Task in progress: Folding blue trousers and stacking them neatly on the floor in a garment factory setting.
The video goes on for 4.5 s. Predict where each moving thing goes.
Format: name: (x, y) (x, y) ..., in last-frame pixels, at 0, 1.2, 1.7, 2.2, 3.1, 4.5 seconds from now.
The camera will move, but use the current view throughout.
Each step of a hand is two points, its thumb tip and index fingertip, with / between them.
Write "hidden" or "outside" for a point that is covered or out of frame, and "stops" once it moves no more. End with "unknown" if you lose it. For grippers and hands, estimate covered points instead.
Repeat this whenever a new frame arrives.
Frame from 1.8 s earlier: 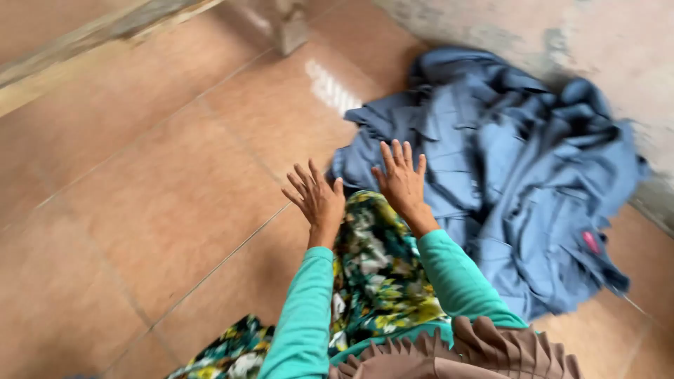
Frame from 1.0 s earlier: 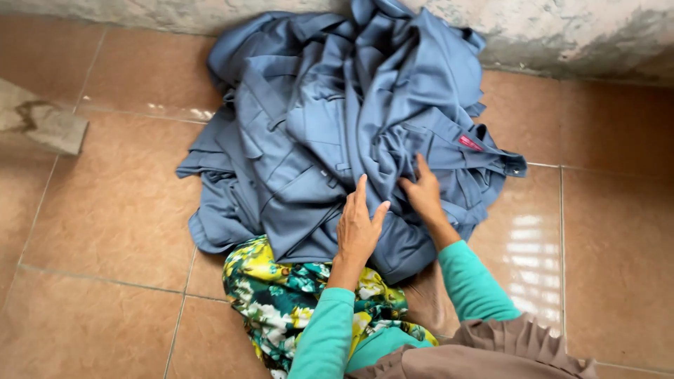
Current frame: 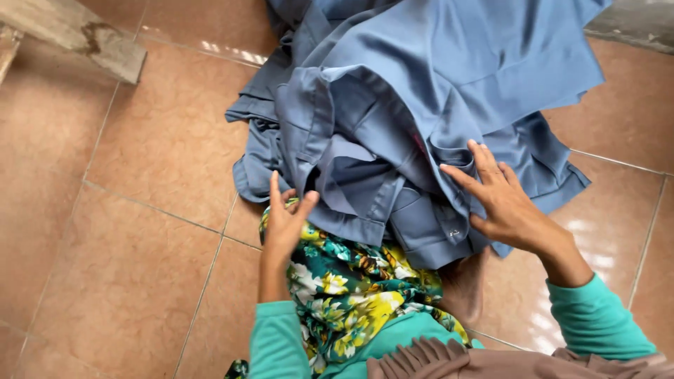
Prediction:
blue trousers: (421, 95) (351, 113) (351, 128) (309, 148) (215, 255) (190, 302)
left hand: (312, 195)/(274, 173) (196, 221)/(191, 212) (207, 219)/(203, 226) (160, 252)/(138, 248) outside (194, 351)/(181, 340)
right hand: (484, 218)/(444, 168) (170, 117)/(166, 129) (239, 238)/(236, 231) (272, 215)/(275, 214) (219, 325)/(222, 322) (259, 209)/(248, 196)

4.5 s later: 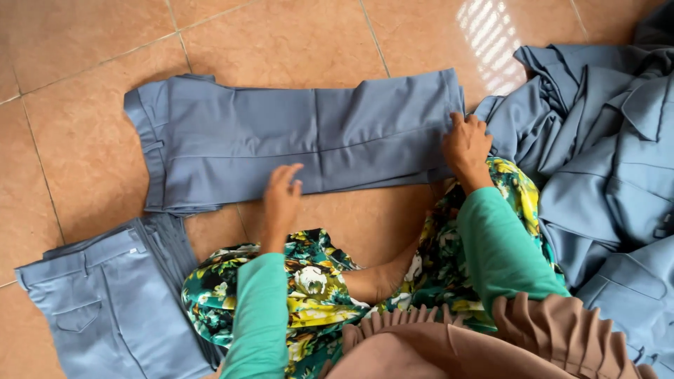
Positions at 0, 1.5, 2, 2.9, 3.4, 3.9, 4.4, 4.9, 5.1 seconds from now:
blue trousers: (305, 142) (314, 138) (321, 131) (304, 134) (346, 149) (340, 157) (330, 156) stops
left hand: (297, 183)/(300, 166) (328, 167)/(321, 151) (432, 176)/(437, 163) (307, 179)/(302, 163) (357, 159)/(368, 154) (291, 191)/(275, 185) (303, 188)/(285, 173) stops
right hand: (446, 137)/(452, 119) (462, 126)/(463, 122) (450, 83)/(460, 40) (428, 137)/(433, 119) (362, 123)/(373, 82) (372, 163)/(378, 146) (338, 182)/(336, 159) (318, 144)/(321, 117) (365, 106)/(373, 81)

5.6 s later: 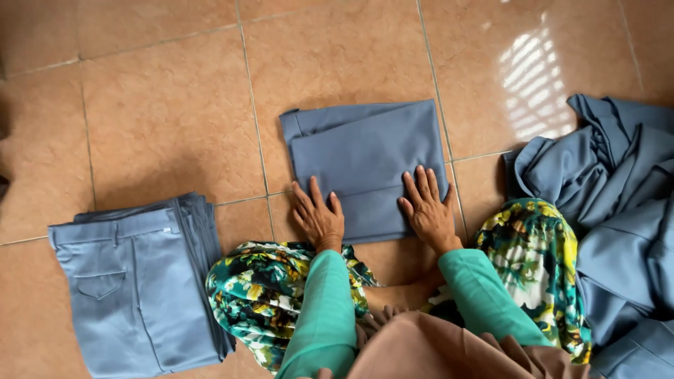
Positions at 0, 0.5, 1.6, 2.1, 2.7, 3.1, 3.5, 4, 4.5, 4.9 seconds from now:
blue trousers: (365, 172) (375, 168) (363, 165) (363, 184) (192, 214) (130, 293) (137, 291) (130, 294) stops
left hand: (331, 194)/(312, 179) (336, 201)/(305, 199) (382, 236)/(392, 259) (364, 234)/(348, 232) (128, 282)/(118, 302) (164, 352)/(153, 352) (168, 348)/(152, 356) (153, 309)/(116, 307) (202, 221)/(158, 216) (243, 198)/(210, 187)
right hand: (400, 200)/(405, 174) (396, 245)/(402, 197) (401, 211)/(410, 197) (411, 185)/(410, 179) (253, 95)/(256, 79) (160, 233)/(175, 200) (171, 226)/(178, 194) (167, 237)/(133, 217) (208, 206)/(190, 176) (253, 188)/(250, 156)

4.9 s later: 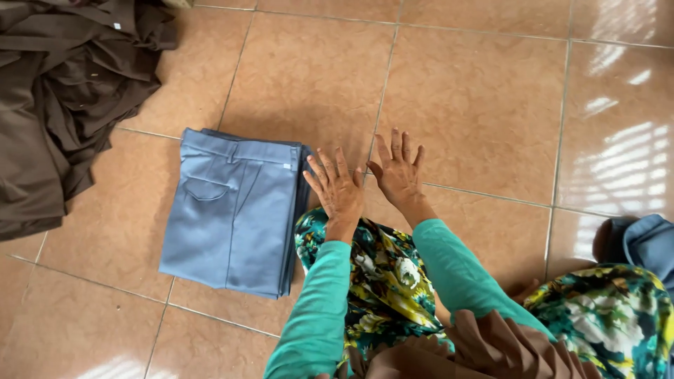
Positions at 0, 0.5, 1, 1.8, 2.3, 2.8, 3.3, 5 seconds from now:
left hand: (357, 169)/(336, 148) (444, 184)/(431, 159) (563, 206)/(560, 175) outside outside (673, 325)/outside outside outside
right hand: (367, 164)/(378, 135) (452, 175)/(472, 152) (580, 200)/(615, 182) outside outside outside outside unknown

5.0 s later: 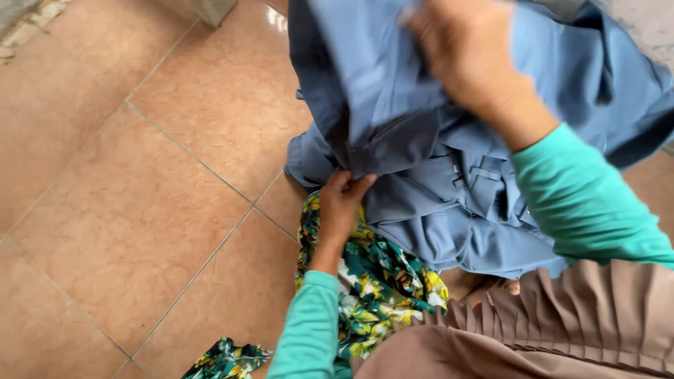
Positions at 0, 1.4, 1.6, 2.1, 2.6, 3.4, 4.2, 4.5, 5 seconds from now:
blue trousers: (432, 84) (417, 119) (414, 123) (359, 138) (254, 175) (206, 212) (240, 194) (203, 228) (148, 276)
left hand: (369, 178)/(355, 190) (277, 187)/(282, 192) (295, 175)/(276, 178) (194, 209)/(166, 197) (128, 317)/(115, 318) (93, 344)/(90, 340) (201, 268)/(214, 272) (126, 330)/(131, 341) (148, 322)/(130, 332)

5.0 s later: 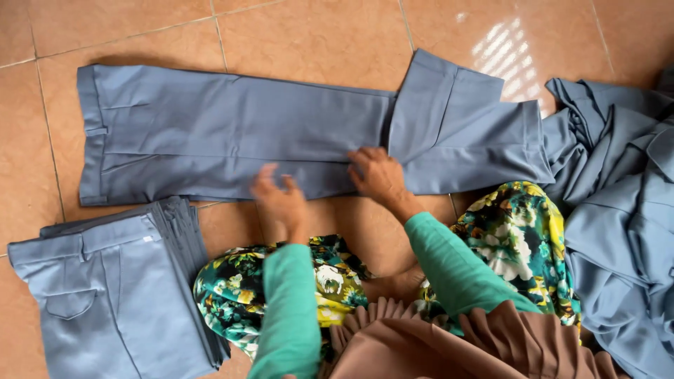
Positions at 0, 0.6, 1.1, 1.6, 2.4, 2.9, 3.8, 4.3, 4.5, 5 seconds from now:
blue trousers: (316, 137) (328, 140) (331, 138) (325, 140) (330, 138) (330, 137) (328, 140) (291, 137) (289, 138) (367, 132)
left hand: (281, 173)/(265, 170) (369, 193)/(363, 177) (367, 177)/(365, 170) (364, 188)/(370, 179) (362, 179)/(374, 170) (403, 197)/(396, 168) (415, 189)/(423, 167) (303, 168)/(292, 168) (298, 176)/(282, 165) (388, 192)/(387, 176)
right hand: (350, 171)/(350, 156) (393, 108)/(398, 91) (472, 83)/(488, 46) (536, 146)/(546, 133) (535, 160)/(545, 136) (519, 149)/(541, 141) (476, 72)/(488, 47) (414, 159)/(420, 140) (419, 177)/(435, 155) (481, 124)/(487, 111)

